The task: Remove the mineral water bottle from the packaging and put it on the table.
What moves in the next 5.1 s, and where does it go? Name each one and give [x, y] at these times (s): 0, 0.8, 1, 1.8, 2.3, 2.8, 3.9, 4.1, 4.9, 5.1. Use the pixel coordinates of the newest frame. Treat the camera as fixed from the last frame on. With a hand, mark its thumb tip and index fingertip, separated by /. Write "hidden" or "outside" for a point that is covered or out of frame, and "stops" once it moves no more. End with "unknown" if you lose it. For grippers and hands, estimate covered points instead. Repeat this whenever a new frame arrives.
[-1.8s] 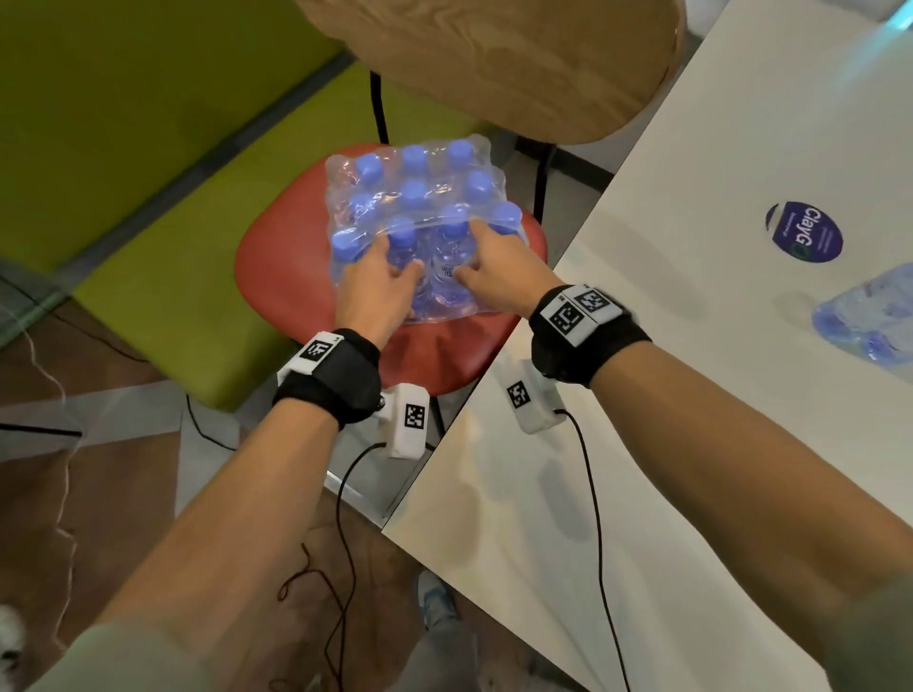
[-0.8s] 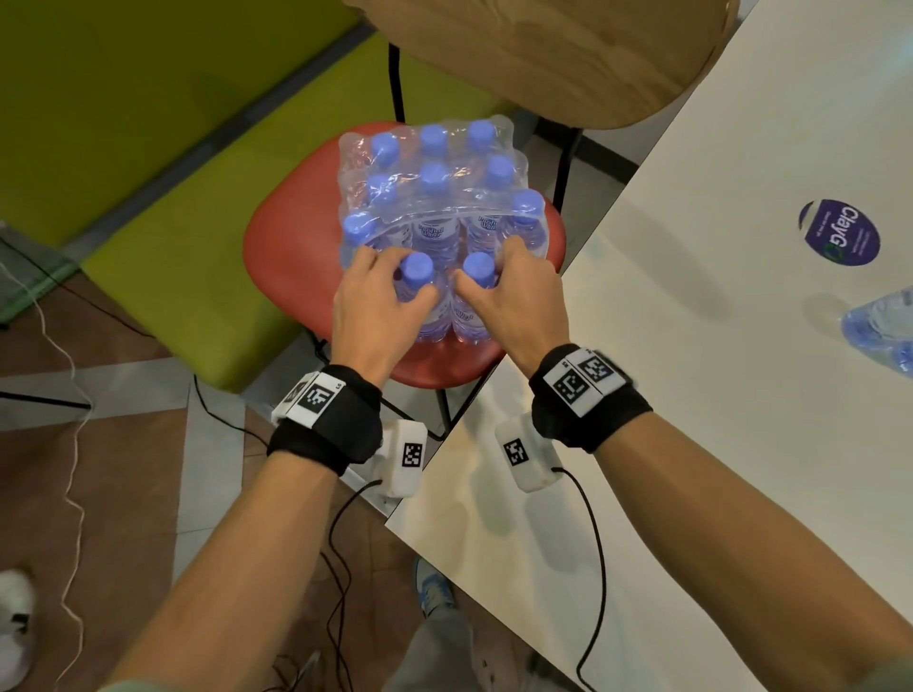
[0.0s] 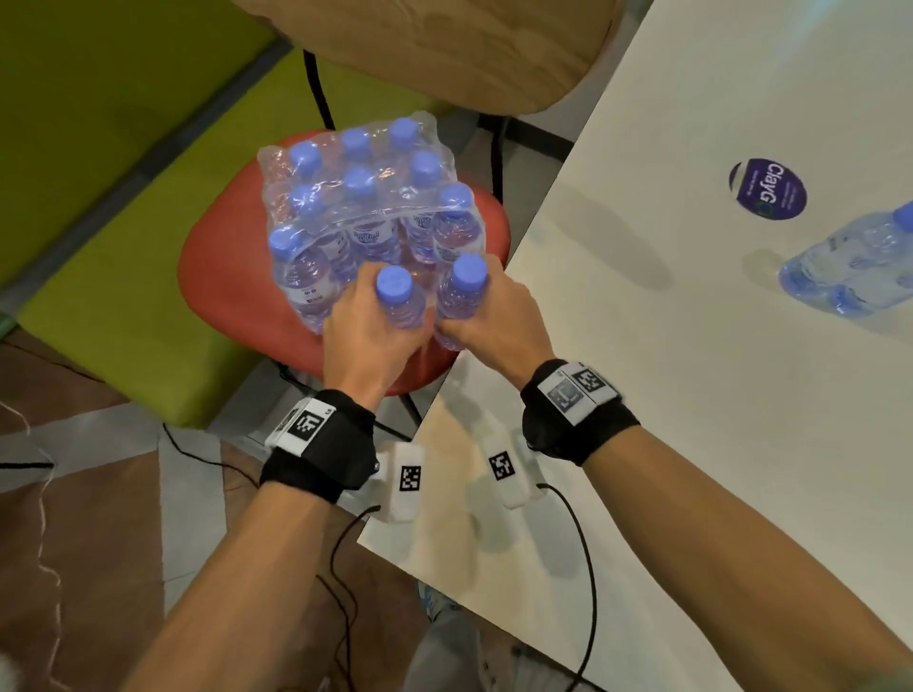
blue-capped water bottle: [401, 304] [718, 439] [773, 446] [821, 450] stops
blue-capped water bottle: [459, 297] [856, 503] [910, 519] outside stops
blue-capped water bottle: [304, 275] [304, 275] [304, 275] [304, 275] [304, 275] [304, 275] [311, 260] [296, 256] [332, 264] [354, 280]
blue-capped water bottle: [456, 224] [456, 224] [456, 224] [456, 224] [456, 224] [456, 224] [433, 242] [438, 253] [431, 257] [410, 271]
left hand: [433, 312]/[402, 284] [737, 481]/[761, 423] [793, 489]/[812, 417] [799, 458]/[801, 424] [496, 356]/[502, 351] [340, 292]/[300, 227] [343, 286]/[321, 235] [345, 300]/[305, 238] [355, 262]/[314, 248] [365, 267]/[327, 246]
right hand: [432, 313]/[456, 279] [800, 494]/[855, 486] [851, 506]/outside outside [671, 319]/[708, 267] [438, 291]/[425, 217] [428, 256]/[424, 235] [440, 252]/[434, 231] [427, 265]/[431, 238] [400, 252]/[420, 233]

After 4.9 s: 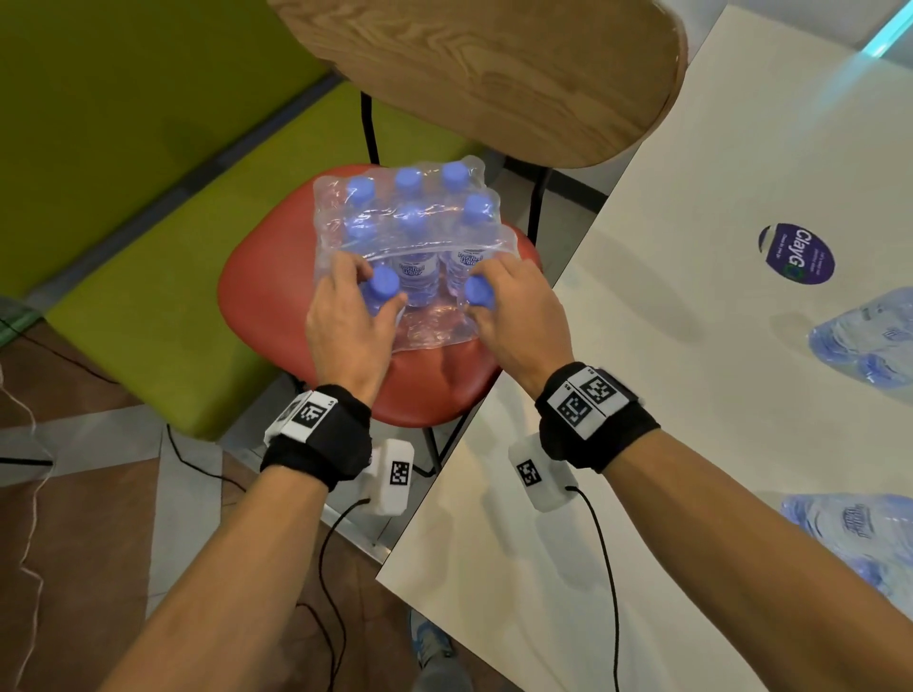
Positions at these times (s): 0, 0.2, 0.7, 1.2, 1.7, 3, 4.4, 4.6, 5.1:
blue-capped water bottle: [381, 295] [401, 313] [397, 307] [463, 346] [699, 477] [849, 593] stops
blue-capped water bottle: [478, 297] [457, 309] [452, 306] [562, 359] [830, 564] outside stops
blue-capped water bottle: [365, 240] [365, 240] [365, 240] [365, 240] [365, 240] [365, 240] [374, 289] [380, 301] [388, 318]
blue-capped water bottle: [415, 257] [415, 257] [415, 257] [415, 257] [415, 257] [415, 257] [422, 282] [435, 293] [442, 310]
left hand: [403, 295]/[366, 279] [413, 302]/[379, 279] [432, 334]/[390, 280] [502, 384]/[481, 337] [761, 555]/[780, 504] [584, 407]/[585, 416] [389, 285]/[361, 268] [389, 285]/[371, 270] [414, 316]/[379, 292]
right hand: [472, 304]/[477, 278] [448, 289]/[468, 272] [416, 331]/[449, 281] [546, 380]/[570, 338] [800, 580]/[849, 551] [704, 418]/[687, 436] [437, 283]/[435, 259] [424, 269]/[453, 255] [418, 315]/[443, 282]

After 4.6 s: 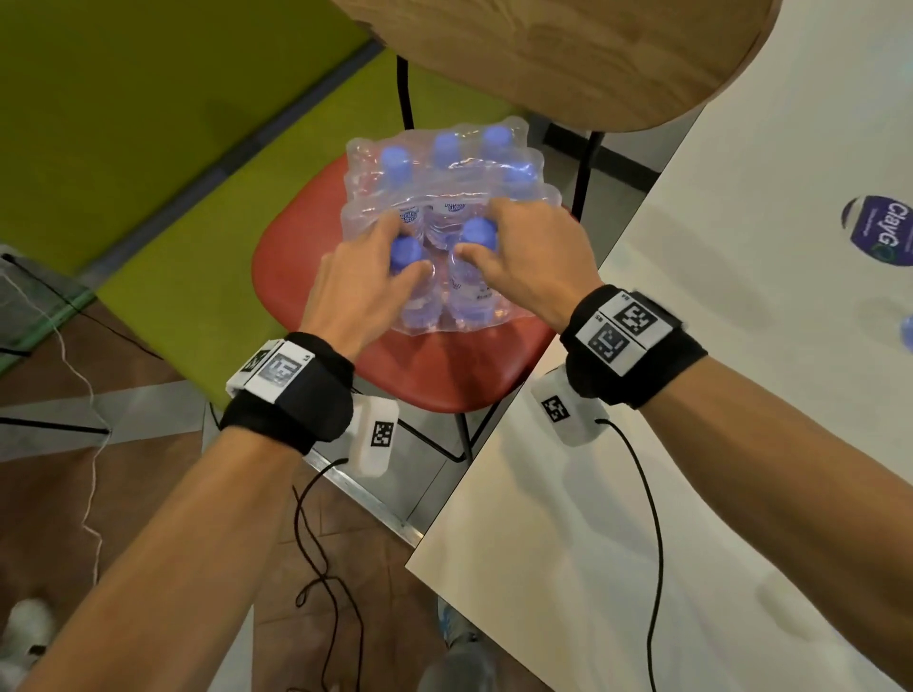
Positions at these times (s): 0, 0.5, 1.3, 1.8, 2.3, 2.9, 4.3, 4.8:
blue-capped water bottle: [414, 280] [422, 297] [459, 329] [653, 460] [782, 494] [796, 500] stops
blue-capped water bottle: [472, 271] [479, 290] [544, 313] [769, 467] [876, 485] [896, 499] stops
blue-capped water bottle: [398, 185] [398, 185] [398, 185] [398, 185] [398, 185] [398, 185] [413, 213] [430, 254]
blue-capped water bottle: [518, 184] [518, 184] [518, 184] [518, 184] [518, 184] [518, 184] [502, 230] [503, 245]
left hand: [424, 262]/[405, 245] [449, 296]/[413, 269] [498, 349]/[467, 308] [692, 506]/[683, 425] [801, 546]/[813, 477] [728, 526]/[721, 434] [414, 226]/[405, 219] [429, 259]/[426, 236]
right hand: [462, 245]/[493, 230] [453, 295]/[481, 259] [515, 328]/[554, 289] [738, 481]/[801, 451] [831, 492]/[912, 473] outside [521, 248]/[509, 176] [514, 250]/[508, 218]

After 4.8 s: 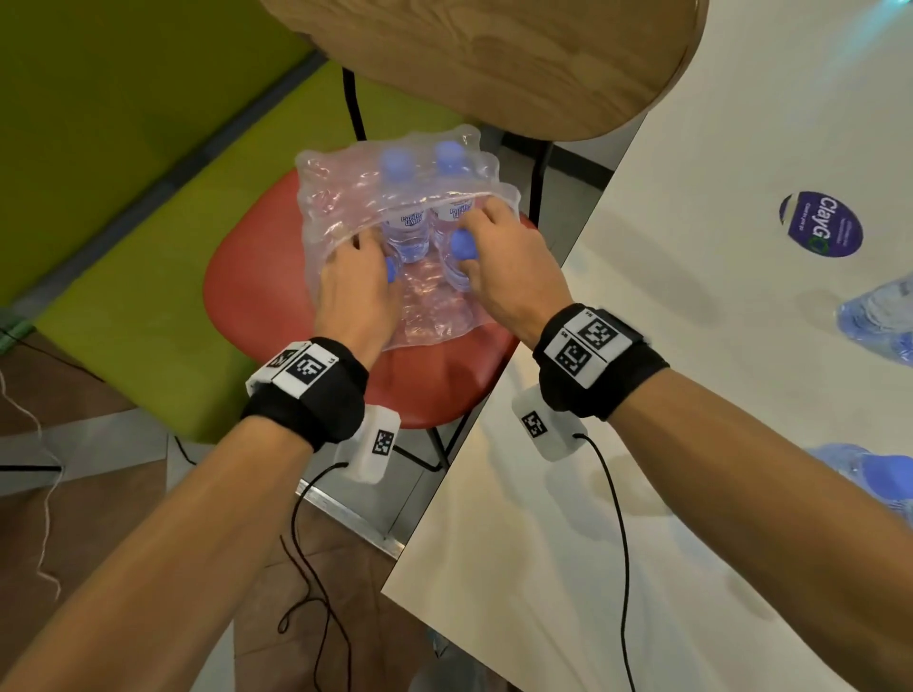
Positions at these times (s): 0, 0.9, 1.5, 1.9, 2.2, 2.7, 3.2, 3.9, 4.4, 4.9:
blue-capped water bottle: [387, 270] [404, 304] [403, 302] [439, 373] [535, 485] [769, 643] [875, 668] [861, 673] stops
blue-capped water bottle: [459, 257] [467, 289] [469, 291] [525, 364] [627, 493] outside outside outside stops
clear plastic bottle packaging: [407, 228] [407, 228] [407, 228] [407, 228] [407, 228] [407, 228] [407, 228] [407, 228] [407, 228] [414, 210]
left hand: [384, 276]/[381, 252] [422, 324]/[374, 249] [435, 319]/[391, 285] [479, 395]/[442, 361] [570, 531]/[555, 463] outside/[790, 612] outside/[897, 619] [554, 574]/[561, 562] [425, 322]/[421, 306] [418, 208]/[404, 200]
right hand: [470, 263]/[462, 231] [449, 304]/[477, 244] [434, 308]/[463, 263] [504, 383]/[527, 342] [594, 515]/[626, 457] outside outside [623, 662]/[620, 629] [442, 342]/[456, 341] [456, 196]/[463, 196]

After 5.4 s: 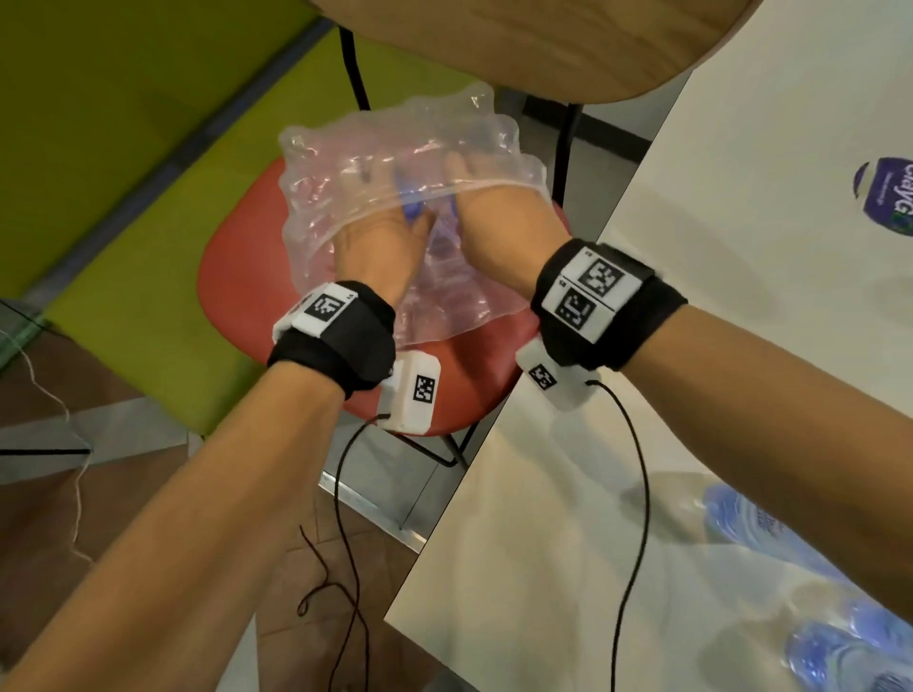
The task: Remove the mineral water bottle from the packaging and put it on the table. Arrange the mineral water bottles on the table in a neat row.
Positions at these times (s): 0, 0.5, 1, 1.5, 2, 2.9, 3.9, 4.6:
blue-capped water bottle: [412, 214] [419, 253] [414, 293] [410, 286] [431, 307] [634, 560] [598, 559] [598, 559]
blue-capped water bottle: [458, 214] [471, 251] [483, 278] [491, 280] [501, 291] [705, 551] [651, 576] [651, 576]
clear plastic bottle packaging: [414, 207] [415, 210] [420, 243] stops
left hand: [425, 204]/[417, 223] [417, 258]/[416, 226] [431, 299]/[403, 262] [449, 313]/[392, 277] [476, 346]/[420, 285] [674, 652]/[675, 574] outside outside
right hand: [469, 204]/[453, 186] [487, 233]/[479, 215] [462, 291]/[487, 227] [454, 320]/[504, 248] [469, 331]/[510, 269] [690, 610]/[735, 586] outside outside

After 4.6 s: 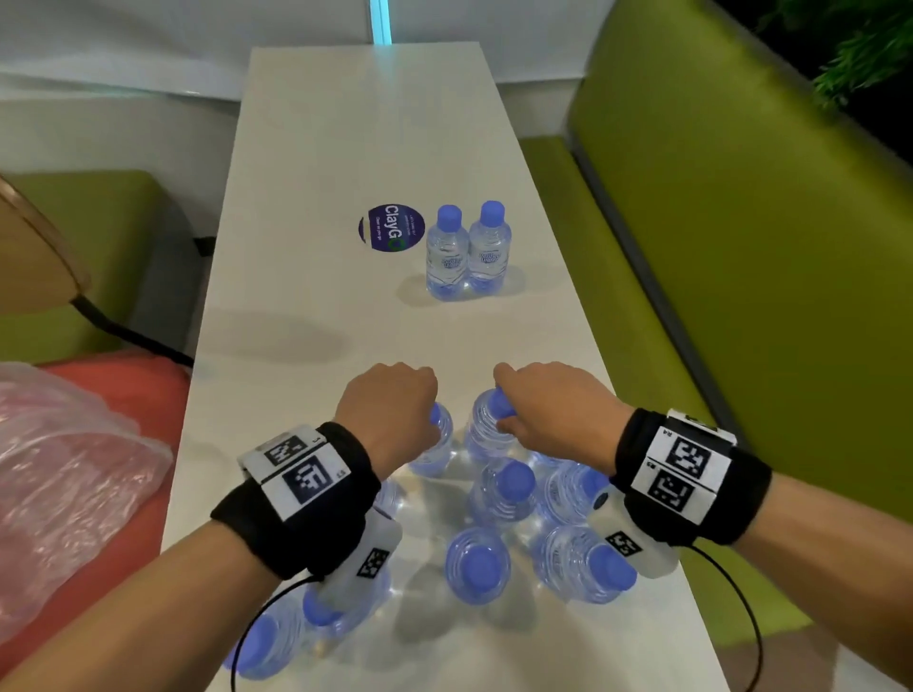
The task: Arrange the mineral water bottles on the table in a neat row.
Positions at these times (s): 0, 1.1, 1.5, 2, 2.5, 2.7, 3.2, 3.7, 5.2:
blue-capped water bottle: [491, 428] [476, 321] [474, 317] [480, 314] [488, 307] [499, 285] stops
blue-capped water bottle: [567, 430] [567, 430] [567, 430] [567, 430] [567, 430] [567, 430] [567, 430] [567, 430] [545, 396]
blue-capped water bottle: [504, 492] [504, 492] [504, 492] [504, 492] [504, 492] [504, 492] [504, 492] [504, 492] [491, 435]
blue-capped water bottle: [432, 438] [429, 326] [428, 325] [431, 321] [442, 312] [450, 298] [454, 281] stops
left hand: [420, 413]/[414, 396] [429, 305]/[412, 286] [428, 304]/[419, 285] [440, 302]/[433, 280] [441, 283]/[442, 273] [449, 271]/[448, 268] [466, 299]/[431, 238] [456, 311]/[438, 244] [489, 435]/[500, 411]
right hand: [499, 416]/[510, 389] [485, 300]/[488, 282] [479, 296]/[489, 282] [485, 294]/[491, 280] [495, 283]/[504, 273] [505, 265]/[509, 252] [509, 298]/[526, 237] [498, 306]/[497, 246] [550, 376]/[552, 359]

